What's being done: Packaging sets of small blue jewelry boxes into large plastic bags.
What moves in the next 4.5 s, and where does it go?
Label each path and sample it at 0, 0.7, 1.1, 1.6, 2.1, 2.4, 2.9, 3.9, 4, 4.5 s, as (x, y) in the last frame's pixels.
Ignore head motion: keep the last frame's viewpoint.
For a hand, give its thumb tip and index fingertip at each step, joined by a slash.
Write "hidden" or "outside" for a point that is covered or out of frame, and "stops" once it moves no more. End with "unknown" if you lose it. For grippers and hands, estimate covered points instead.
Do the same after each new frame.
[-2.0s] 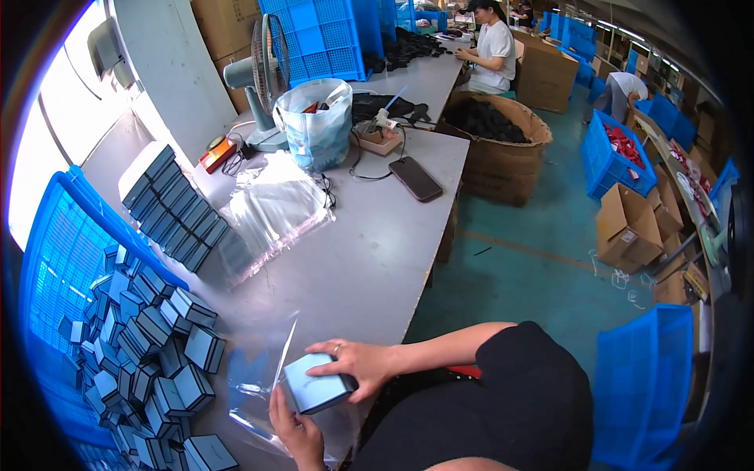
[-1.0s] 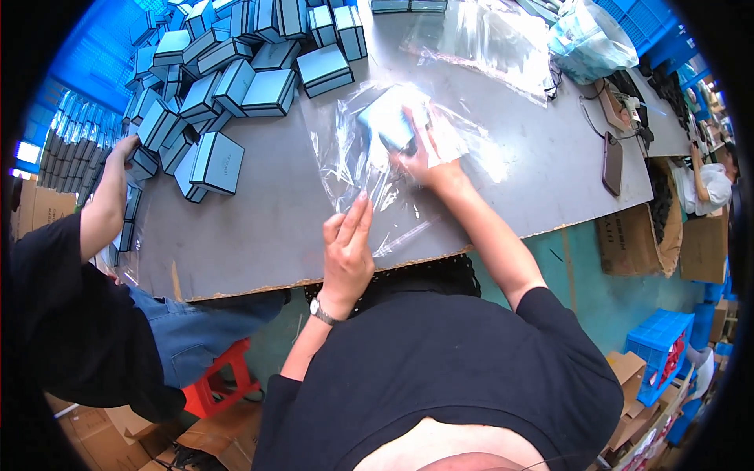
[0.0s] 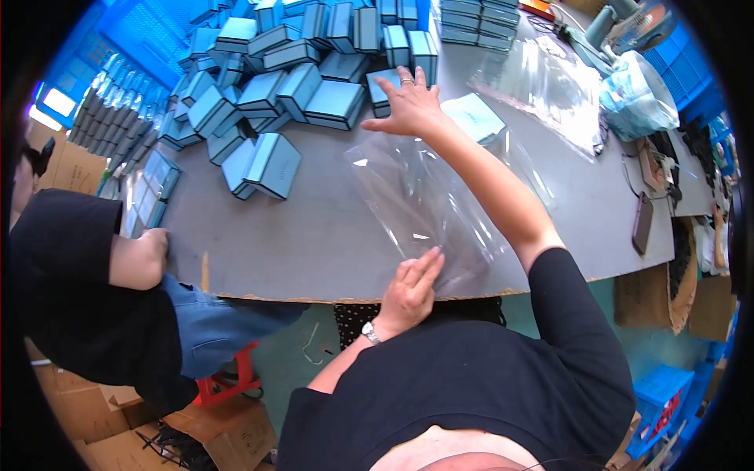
small blue jewelry box: (386, 89) (557, 149) (559, 174) (466, 224) (434, 139) (424, 142) stops
small blue jewelry box: (335, 104) (335, 104) (335, 104) (335, 104) (335, 104) (335, 104) (377, 75) (457, 213) (417, 207) (403, 196)
large clear plastic bag: (442, 200) (443, 193) (452, 190) (440, 178) (452, 178) (432, 178) (431, 195) (446, 193) (436, 193) (435, 187)
left hand: (422, 283)/(440, 255) (413, 281)/(429, 251) (412, 273)/(424, 233) (418, 270)/(425, 217) (435, 277)/(443, 233) (438, 276)/(438, 233) (433, 272)/(434, 227) (424, 273)/(433, 224) (432, 275)/(440, 229) (428, 270)/(438, 229)
right hand: (373, 129)/(380, 89) (589, 137)/(563, 145) (548, 203)/(571, 168) (472, 270)/(473, 214) (437, 207)/(443, 168) (439, 269)/(404, 250) (385, 83)/(382, 66) (464, 265)/(452, 207) (424, 235)/(423, 185) (419, 234)/(424, 222)

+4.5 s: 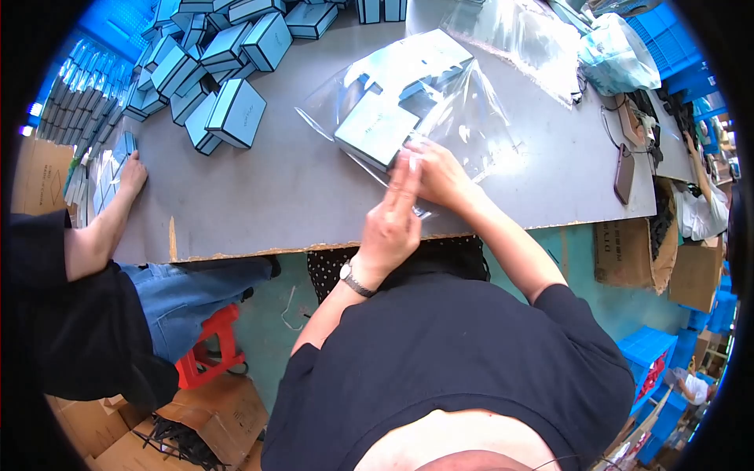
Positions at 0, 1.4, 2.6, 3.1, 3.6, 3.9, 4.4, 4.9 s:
small blue jewelry box: (376, 130) (345, 98) stops
small blue jewelry box: (236, 113) (531, 110) (473, 88) stops
small blue jewelry box: (203, 125) (203, 125) (203, 125) (209, 130) (535, 59) (551, 129) (447, 184) (435, 112)
left hand: (405, 208)/(414, 159) (379, 218)/(385, 168) (392, 220)/(396, 173) (397, 230)/(402, 194) (391, 223)/(394, 174) (387, 224)/(387, 171) (392, 219)/(395, 162) (408, 223)/(420, 172)
right hand: (393, 171)/(398, 159) (531, 120)/(558, 108) (442, 198)/(429, 172) (232, 149)/(201, 120) (560, 81)/(526, 71) (552, 139)/(568, 128) (466, 215)/(461, 154) (413, 140)/(426, 122)

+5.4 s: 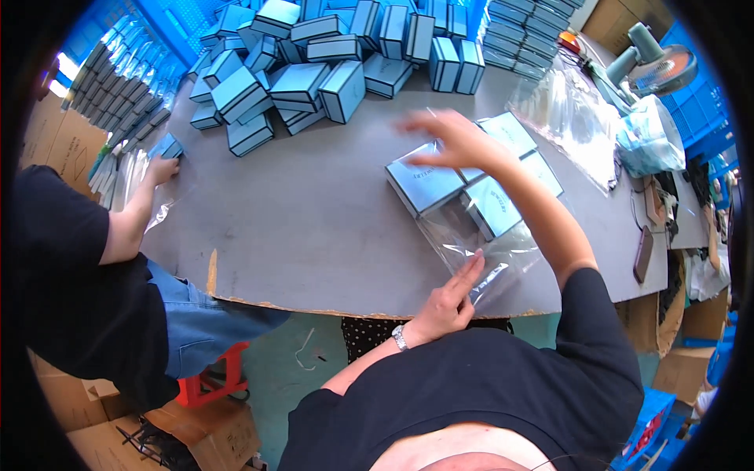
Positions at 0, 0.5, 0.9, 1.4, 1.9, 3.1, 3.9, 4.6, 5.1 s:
small blue jewelry box: (343, 91) (442, 92) (579, 234) (498, 268) (484, 256) (463, 226) stops
large clear plastic bag: (481, 206) (477, 207) (492, 204) (497, 212) (497, 207) (480, 207) (488, 214) (486, 217) (478, 212)
left hand: (463, 295)/(483, 257) (461, 295)/(473, 253) (457, 294)/(469, 246) (455, 299)/(480, 261) (447, 282)/(464, 247) (431, 276)/(431, 274) (477, 223)/(487, 189) (459, 239)/(476, 209) (376, 279)/(402, 266)
right hand: (407, 166)/(407, 125) (430, 107)/(445, 47) (568, 246)/(593, 211) (483, 293)/(495, 246) (459, 275)/(487, 233) (465, 286)/(462, 277) (481, 284)/(483, 278) (552, 273)/(540, 267) (551, 246)/(544, 240)

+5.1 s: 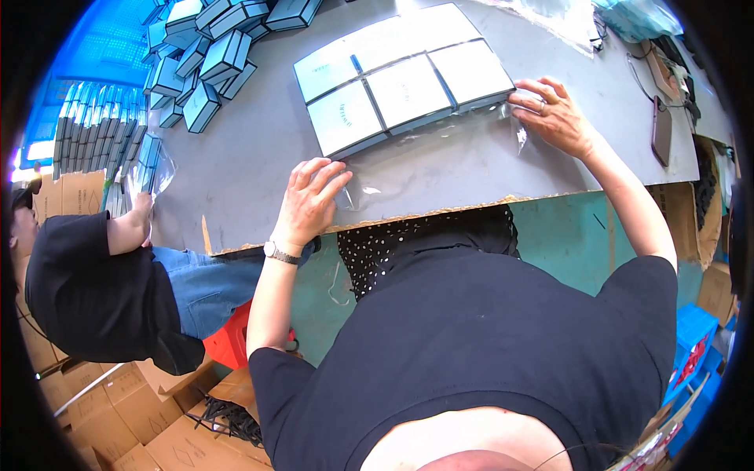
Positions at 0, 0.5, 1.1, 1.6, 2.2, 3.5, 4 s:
small blue jewelry box: (438, 27) (468, 36) (461, 62) (458, 81) hidden hidden hidden
small blue jewelry box: (379, 46) (393, 51) (390, 74) (393, 92) hidden hidden hidden
small blue jewelry box: (326, 71) (316, 78) (326, 98) (331, 109) hidden hidden hidden
small blue jewelry box: (471, 73) (492, 46) (499, 100) (475, 141) hidden hidden hidden
small blue jewelry box: (408, 93) (401, 71) (414, 121) (408, 157) hidden hidden hidden
small blue jewelry box: (346, 120) (312, 108) (328, 154) (345, 170) hidden hidden hidden
large clear plastic bag: (403, 94) (393, 72) (400, 111) (404, 124) hidden outside hidden
large clear plastic bag: hidden hidden hidden outside outside outside (294, 88)
left hand: (327, 195)/(346, 175) (257, 146)/(256, 150) (267, 166)/(273, 183) (313, 184)/(313, 178) (395, 103)/(383, 81) (376, 100)/(370, 89) (290, 153)/(271, 154)
right hand: (530, 118)/(517, 112) (550, 28)/(544, 32) (537, 78)/(537, 87) (491, 140)/(505, 108) unknown

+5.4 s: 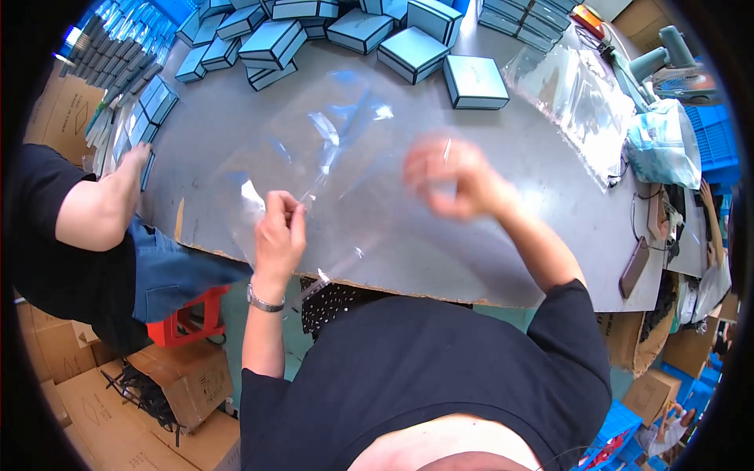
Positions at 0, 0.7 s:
large clear plastic bag: (312, 177) (314, 280)
small blue jewelry box: (476, 82) (391, 193)
left hand: (298, 205)/(296, 203) (320, 220)/(336, 178)
right hand: (433, 191)/(416, 169) (401, 233)/(395, 168)

